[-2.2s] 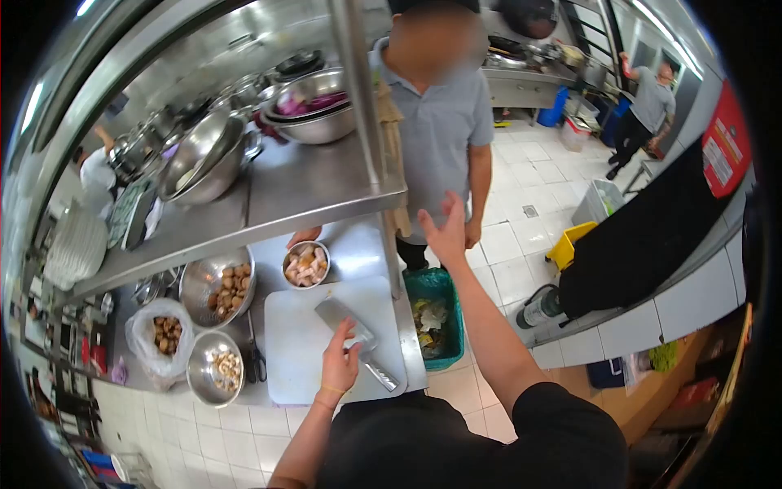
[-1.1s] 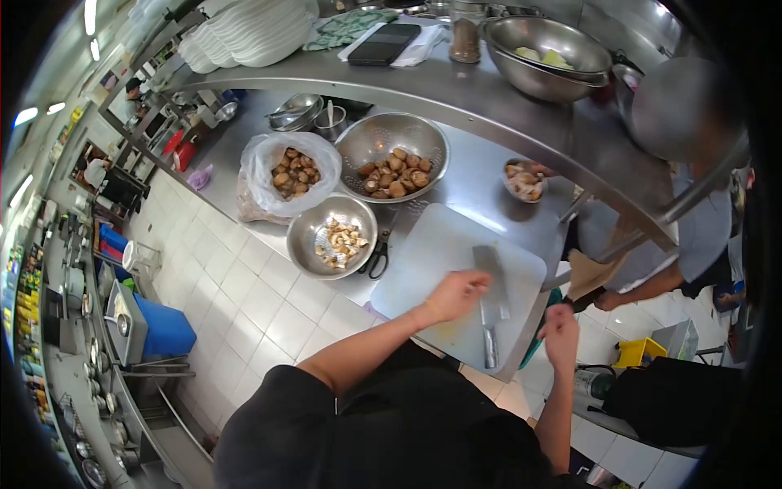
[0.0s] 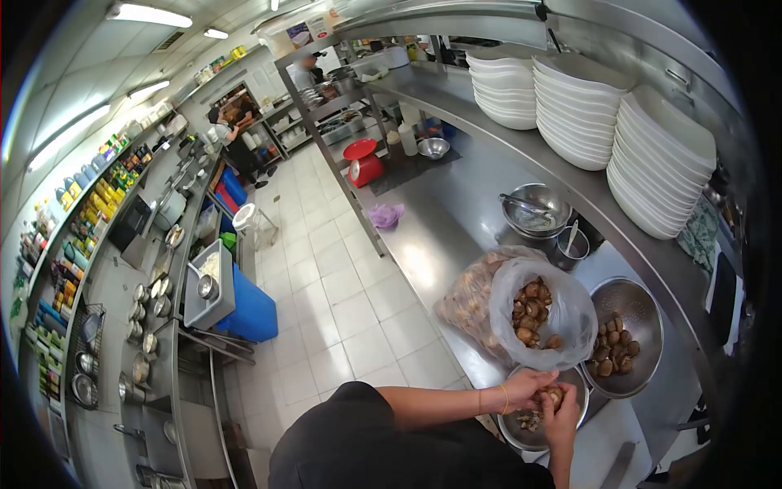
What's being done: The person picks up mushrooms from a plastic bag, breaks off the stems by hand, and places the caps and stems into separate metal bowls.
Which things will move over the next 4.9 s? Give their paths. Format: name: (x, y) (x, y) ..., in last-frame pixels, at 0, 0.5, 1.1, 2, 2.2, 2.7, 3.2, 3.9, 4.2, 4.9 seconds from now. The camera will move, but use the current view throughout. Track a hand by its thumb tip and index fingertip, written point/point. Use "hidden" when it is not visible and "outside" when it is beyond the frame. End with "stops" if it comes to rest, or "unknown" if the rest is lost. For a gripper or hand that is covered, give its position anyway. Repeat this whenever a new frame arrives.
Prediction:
light brown mushroom: (553, 396) (553, 395) (551, 395) (557, 382) (558, 382) (548, 386) (558, 386) (558, 376) (556, 372) (537, 376)
left hand: (555, 375)/(558, 385) (562, 381)/(552, 387) (554, 384)/(556, 388) (554, 370)/(550, 373) (556, 376)/(551, 376) (552, 381)/(546, 379) (555, 386)/(552, 381) (556, 368)/(553, 365) (560, 369)/(563, 362) (538, 372)/(545, 366)
right hand: (545, 393)/(556, 385) (552, 389)/(557, 376) (548, 394)/(560, 394) (557, 393)/(573, 383) (554, 392)/(561, 387) (546, 392)/(553, 391) (553, 395)/(560, 393) (555, 394)/(560, 396) (556, 413)/(560, 412) (556, 426)/(568, 426)

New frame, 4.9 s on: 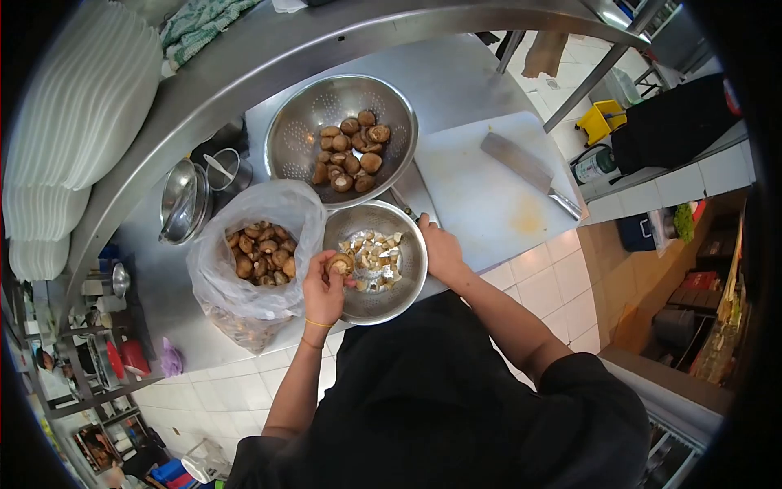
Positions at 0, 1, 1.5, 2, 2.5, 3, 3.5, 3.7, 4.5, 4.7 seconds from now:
black-handled kitchen scissors: (414, 216) (399, 263) (397, 202) (479, 196) (475, 206) stops
light brown mushroom: (341, 264) (354, 219) hidden hidden hidden hidden hidden hidden hidden hidden
brown shiitake mushroom: hidden hidden hidden hidden (333, 249) (337, 249) (307, 191) hidden hidden hidden
left hand: (335, 263)/(333, 250) (344, 226)/(336, 213) (290, 149)/(289, 141) (288, 259)/(277, 241) (324, 254)/(327, 231) (331, 257)/(325, 236) (301, 196)/(290, 176) (282, 200)/(274, 187) (320, 278)/(305, 254) (319, 257)/(320, 241)
right hand: (420, 237)/(427, 220) (403, 292)/(396, 263) (390, 227)/(395, 197) (493, 219)/(494, 199) (328, 258)/(339, 233) (333, 245)/(333, 235) (359, 253)/(358, 239) (381, 253)/(376, 244) (328, 269)/(325, 253) (336, 266)/(330, 242)

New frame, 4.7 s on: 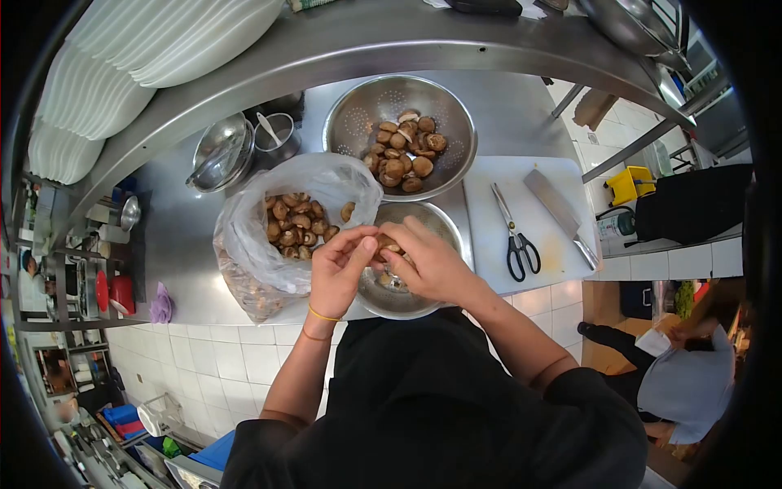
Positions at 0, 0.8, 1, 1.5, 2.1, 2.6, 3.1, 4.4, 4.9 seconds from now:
brown shiitake mushroom: (387, 247) (394, 235) (398, 236) (398, 234) (388, 234) hidden hidden hidden hidden
small tan mushroom: hidden hidden hidden hidden hidden hidden (346, 228) (416, 257) (391, 250)
left hand: (370, 240)/(373, 225) (385, 230)/(380, 228) (385, 232)/(385, 224) (388, 230)/(389, 224) (373, 225)/(373, 225) (324, 200)/(317, 194) (336, 219)/(335, 215) (416, 256)/(410, 244) (375, 243)/(385, 238)
right hand: (388, 251)/(386, 227) (395, 239)/(392, 218) (401, 238)/(394, 219) (401, 231)/(402, 226) (414, 241)/(404, 220) (411, 260)/(414, 259) (381, 252)/(386, 238) (416, 262)/(413, 246) (391, 257)/(392, 229)

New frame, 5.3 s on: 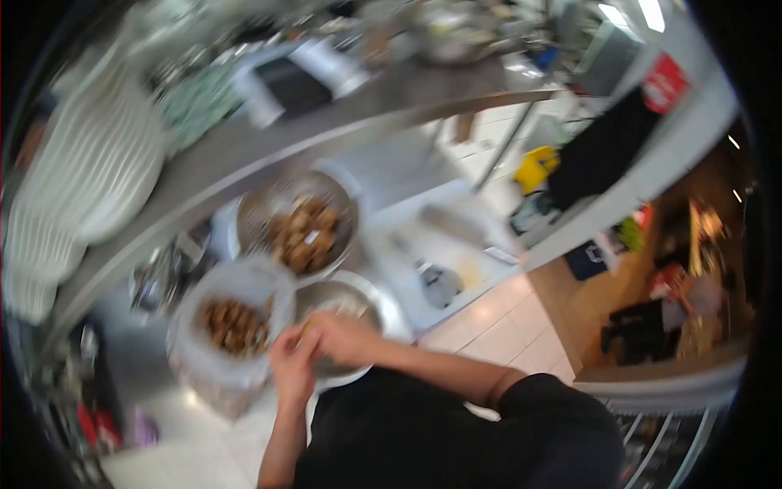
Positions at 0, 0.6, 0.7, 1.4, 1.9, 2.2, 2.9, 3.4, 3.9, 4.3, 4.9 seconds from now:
small tan mushroom: (315, 319) (321, 311) (324, 311) (314, 310) (321, 313) (303, 283) hidden hidden hidden hidden hidden
left hand: (312, 330)/(309, 321) (310, 317)/(310, 312) (311, 318)/(312, 310) (304, 317)/(301, 308) (321, 314)/(315, 310) (299, 285)/(294, 282) (237, 300)/(230, 289) (302, 330)/(302, 327) (294, 324)/(296, 322) (298, 326)/(299, 324) (300, 324)/(296, 314)
right hand: (315, 338)/(307, 323) (321, 317)/(316, 296) (321, 315)/(319, 298) (317, 318)/(312, 299) (322, 313)/(317, 302) (336, 299)/(327, 287) (314, 338)/(318, 333) (310, 344)/(309, 329) (307, 329)/(301, 312) (314, 328)/(312, 311) (302, 329)/(298, 311)

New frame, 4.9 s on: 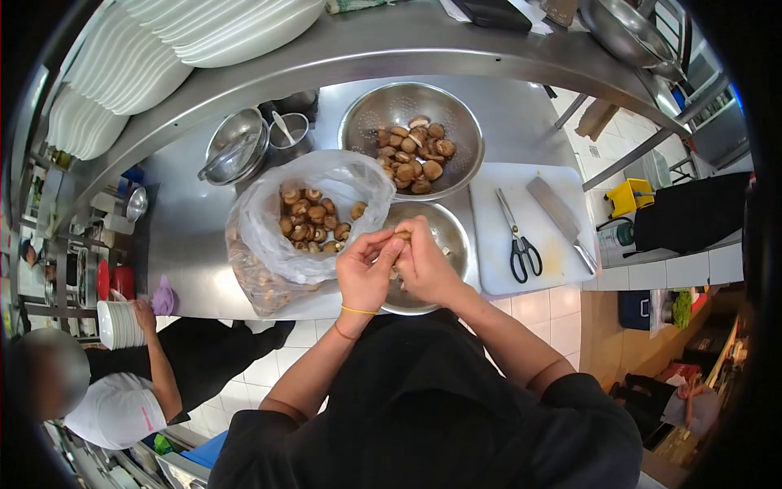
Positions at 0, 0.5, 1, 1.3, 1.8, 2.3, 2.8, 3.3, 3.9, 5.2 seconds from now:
brown shiitake mushroom: (402, 238) (402, 237) (398, 228) (395, 229) (393, 216) (369, 224) (374, 229) (393, 223) hidden hidden
left hand: (394, 239)/(392, 228) (393, 237)/(387, 233) (369, 222)/(375, 225) (379, 228)/(380, 231) (380, 228)/(377, 227) (359, 233)/(358, 230) (361, 236)/(361, 236) (382, 233)/(381, 221) (392, 236)/(391, 231) (388, 242)/(386, 239)
right hand: (395, 245)/(397, 225) (393, 243)/(400, 231) (392, 230)/(395, 211) (389, 234)/(388, 217) (389, 221)/(387, 210) (365, 227)/(362, 223) (378, 228)/(373, 221) (388, 227)/(390, 217) (390, 245)/(399, 229) (391, 258)/(400, 248)

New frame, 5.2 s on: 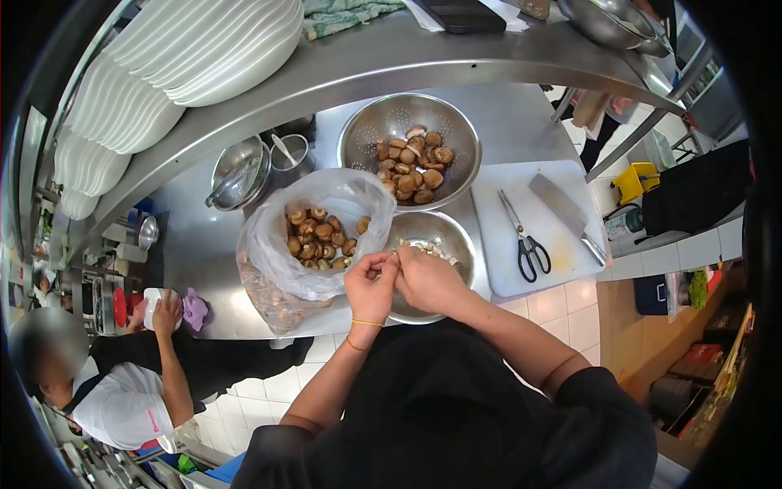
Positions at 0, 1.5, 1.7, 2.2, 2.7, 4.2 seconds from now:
small golden-brown mushroom: hidden (333, 229) (389, 249) (411, 254) (433, 252) (415, 256)
left hand: (392, 255)/(390, 252) (336, 235)/(327, 215) (389, 260)/(379, 232) (409, 269)/(405, 239) (433, 265)/(428, 240) (407, 231)/(409, 237)
right hand: (397, 270)/(405, 259) (402, 266)/(406, 253) (391, 256)/(393, 232) (406, 262)/(411, 241) (435, 264)/(434, 239) (402, 255)/(409, 257)

